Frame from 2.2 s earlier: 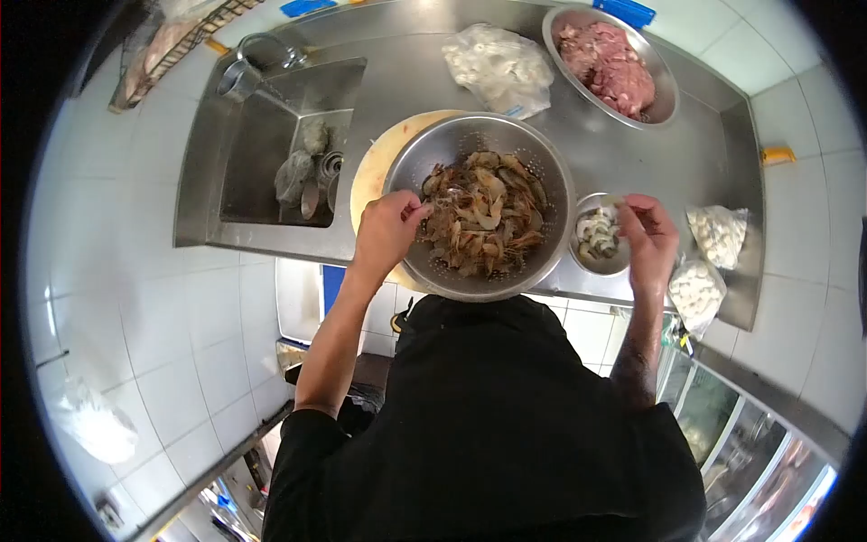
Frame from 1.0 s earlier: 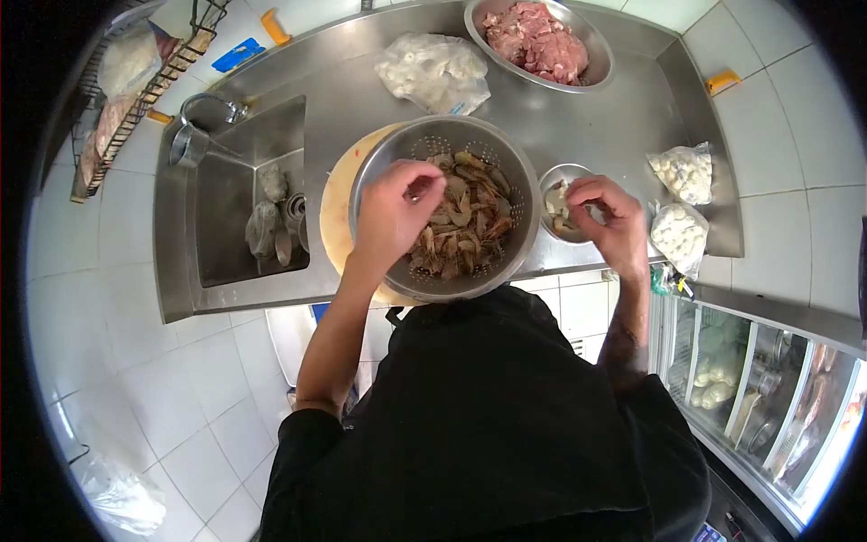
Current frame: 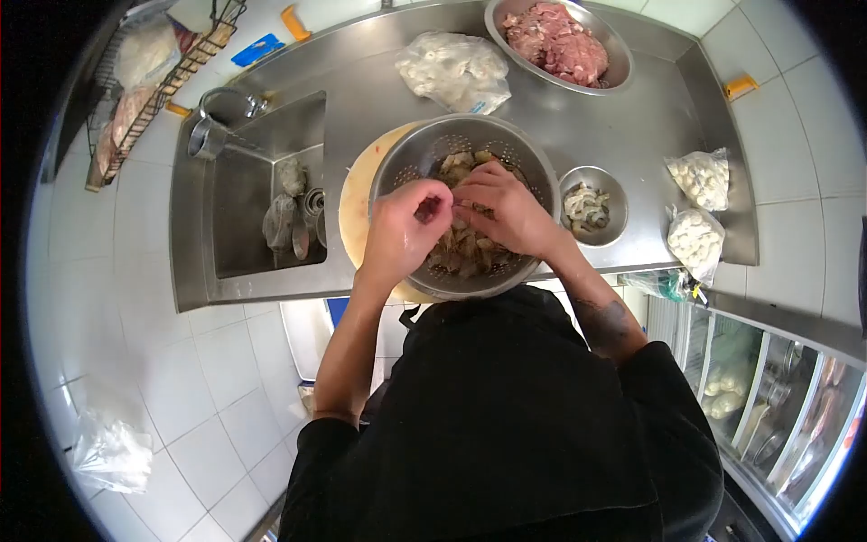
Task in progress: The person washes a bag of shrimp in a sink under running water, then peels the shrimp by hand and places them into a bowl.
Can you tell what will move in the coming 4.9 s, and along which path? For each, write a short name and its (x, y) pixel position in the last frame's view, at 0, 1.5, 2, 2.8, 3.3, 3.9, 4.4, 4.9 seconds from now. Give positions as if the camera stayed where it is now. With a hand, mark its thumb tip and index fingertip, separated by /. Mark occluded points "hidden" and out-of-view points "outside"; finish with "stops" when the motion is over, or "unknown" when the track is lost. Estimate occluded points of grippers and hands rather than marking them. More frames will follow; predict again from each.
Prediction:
raw shrimp: (454, 205) (444, 202) (451, 215) hidden hidden hidden (465, 197) (520, 199)
left hand: (444, 205)/(444, 196) (439, 212)/(437, 201) (428, 223)/(428, 214) (505, 220)/(497, 199) (505, 237)/(497, 209) (480, 189)/(464, 190) (458, 231)/(451, 212) (480, 205)/(471, 198)
right hand: (469, 214)/(458, 196) (460, 216)/(459, 204) (475, 216)/(477, 212) (504, 171)/(484, 173) (477, 203)/(455, 191) (480, 194)/(471, 185) (483, 181)/(474, 177) (536, 180)/(526, 175)

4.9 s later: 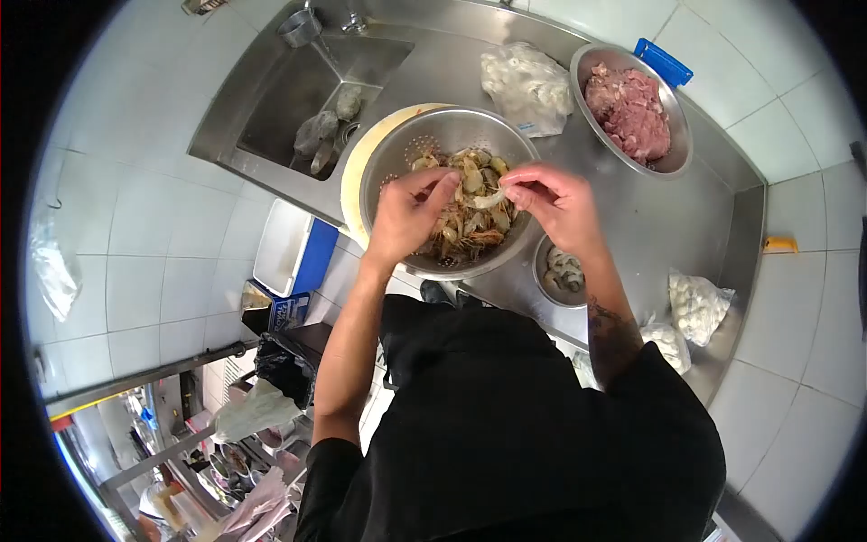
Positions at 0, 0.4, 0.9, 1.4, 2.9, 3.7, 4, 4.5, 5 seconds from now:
raw shrimp: (488, 199) (468, 202) (576, 247) hidden hidden hidden hidden hidden hidden
raw shrimp: hidden hidden hidden hidden (446, 194) (459, 195) (449, 195) (470, 174) (468, 183)
left hand: (456, 190)/(454, 181) (444, 178)/(442, 174) (442, 202)/(450, 190) (445, 199)/(450, 182) (433, 202)/(435, 188) (417, 206)/(412, 198) (447, 209)/(440, 196) (462, 200)/(466, 183) (458, 208)/(446, 199)
right hand: (511, 191)/(505, 182) (488, 203)/(485, 190) (579, 254)/(577, 241) (522, 194)/(519, 179) (458, 200)/(460, 196) (476, 195)/(490, 192) (453, 188)/(449, 187) (466, 171)/(452, 147) (462, 175)/(454, 148)

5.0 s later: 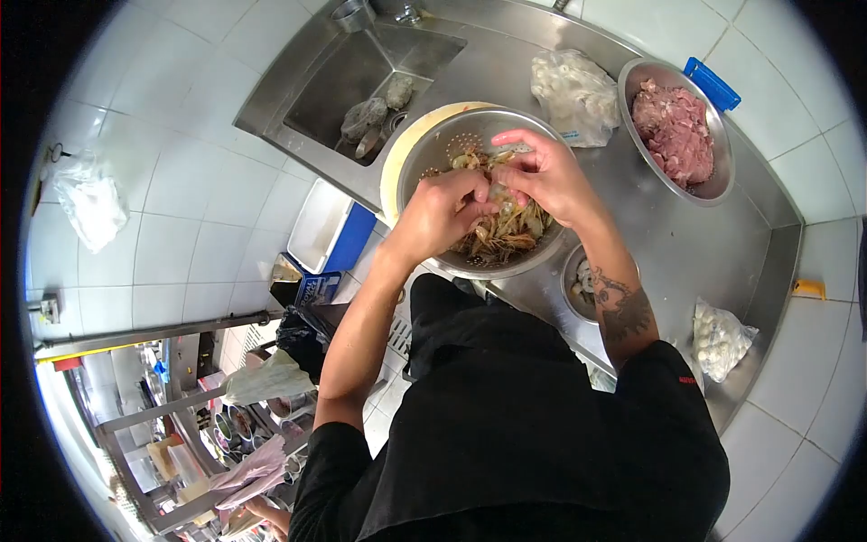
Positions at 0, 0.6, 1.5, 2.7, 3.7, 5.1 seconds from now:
raw shrimp: hidden hidden hidden (502, 194) (514, 182) (555, 143)
left hand: (490, 209)/(480, 199) (494, 185)/(491, 181) (509, 215)/(505, 201) (497, 209)/(491, 195) (498, 196)/(495, 178) (464, 175)/(459, 170)
right hand: (498, 176)/(493, 149) (499, 178)/(493, 155) (593, 218)/(591, 210) (505, 204)/(497, 194) (513, 196)/(515, 173) (547, 151)/(553, 132)

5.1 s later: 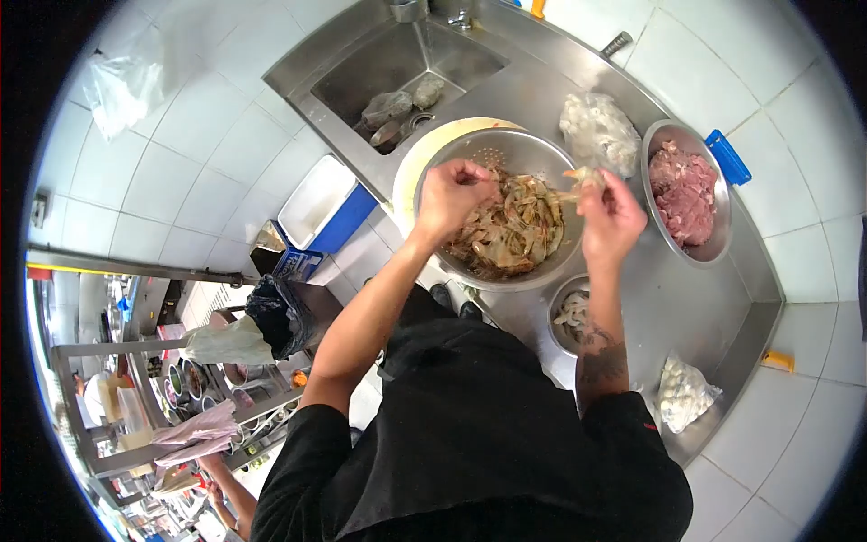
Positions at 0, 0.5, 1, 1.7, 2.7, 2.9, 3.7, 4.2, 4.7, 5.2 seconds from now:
raw shrimp: (584, 179) (562, 196) (552, 184) hidden (531, 202) (514, 205) (547, 211) (514, 217) (524, 211) (524, 209)
left hand: (490, 186)/(486, 181) (506, 173)/(514, 163) (409, 108)/(497, 85) (391, 110)/(493, 68) (505, 205)/(523, 190) (507, 220)/(511, 203) (493, 208)/(491, 200) (517, 230)/(515, 213) (504, 227)/(510, 215) (497, 211)/(488, 201)
right hand: (575, 184)/(584, 168) (553, 196)/(553, 192) (560, 199)/(558, 177) (516, 239)/(498, 189) (550, 198)/(542, 194) (529, 214)/(533, 201) (558, 208)/(556, 212) (525, 207)/(523, 214) (530, 199)/(530, 207) (541, 206)/(538, 204)

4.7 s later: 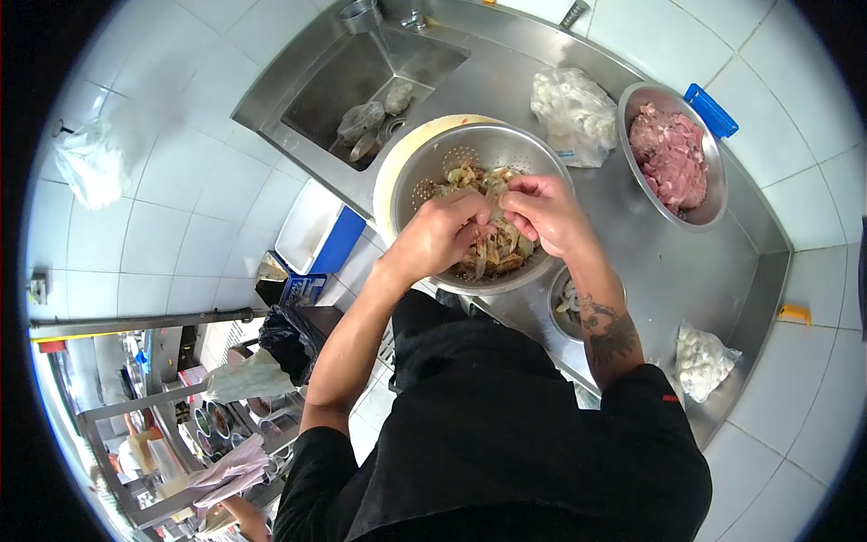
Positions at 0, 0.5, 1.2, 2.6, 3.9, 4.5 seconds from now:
large steel colander: (484, 207) (484, 207) (484, 207) (483, 185) stops
left hand: (479, 232)/(481, 219) (470, 215)/(458, 208) (479, 192)/(484, 190) (404, 151)/(400, 179) (469, 166)/(472, 152) (470, 182)/(465, 171)
right hand: (501, 197)/(502, 206) (515, 202)/(512, 200) (495, 204)/(491, 193) (562, 184)/(563, 194) (484, 165)/(484, 156) (484, 184)/(485, 173)

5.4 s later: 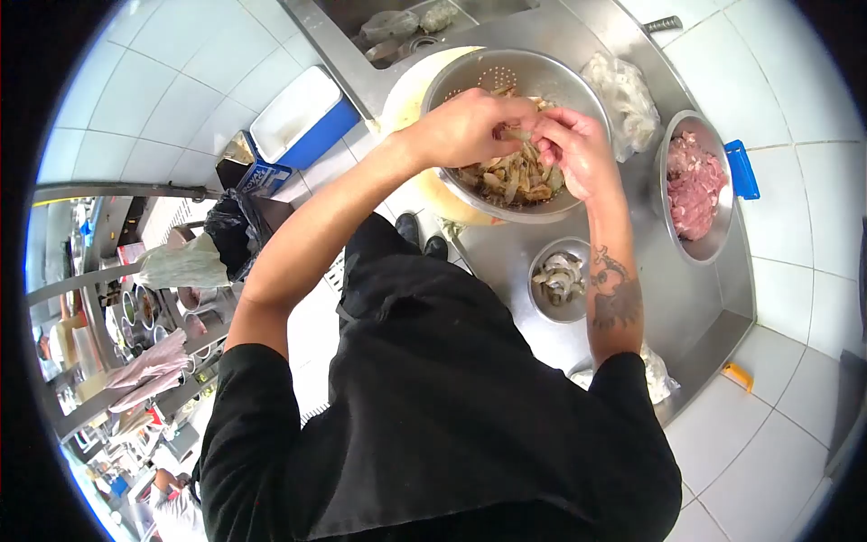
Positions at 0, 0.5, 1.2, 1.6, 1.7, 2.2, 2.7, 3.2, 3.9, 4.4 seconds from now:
raw shrimp: (524, 135) (566, 129) (560, 134) (611, 228) (605, 261) hidden hidden hidden hidden hidden
raw shrimp: hidden hidden hidden hidden hidden hidden hidden hidden (562, 137) (526, 131)
left hand: (518, 148)/(524, 131) (501, 149)/(507, 134) (546, 131)/(547, 128) (483, 108)/(475, 103) (497, 104)/(499, 96) (539, 146)/(555, 151) (536, 147)/(562, 147) (568, 115)/(567, 114) (547, 165)/(562, 137) (514, 144)/(532, 127)
right hand: (535, 123)/(531, 122) (568, 123)/(563, 121) (563, 124)/(568, 103) (621, 222)/(622, 208) (617, 252)/(616, 240) (633, 221)/(635, 213) (636, 224)/(638, 217) (634, 196)/(632, 192) (569, 146)/(563, 135) (528, 146)/(528, 132)

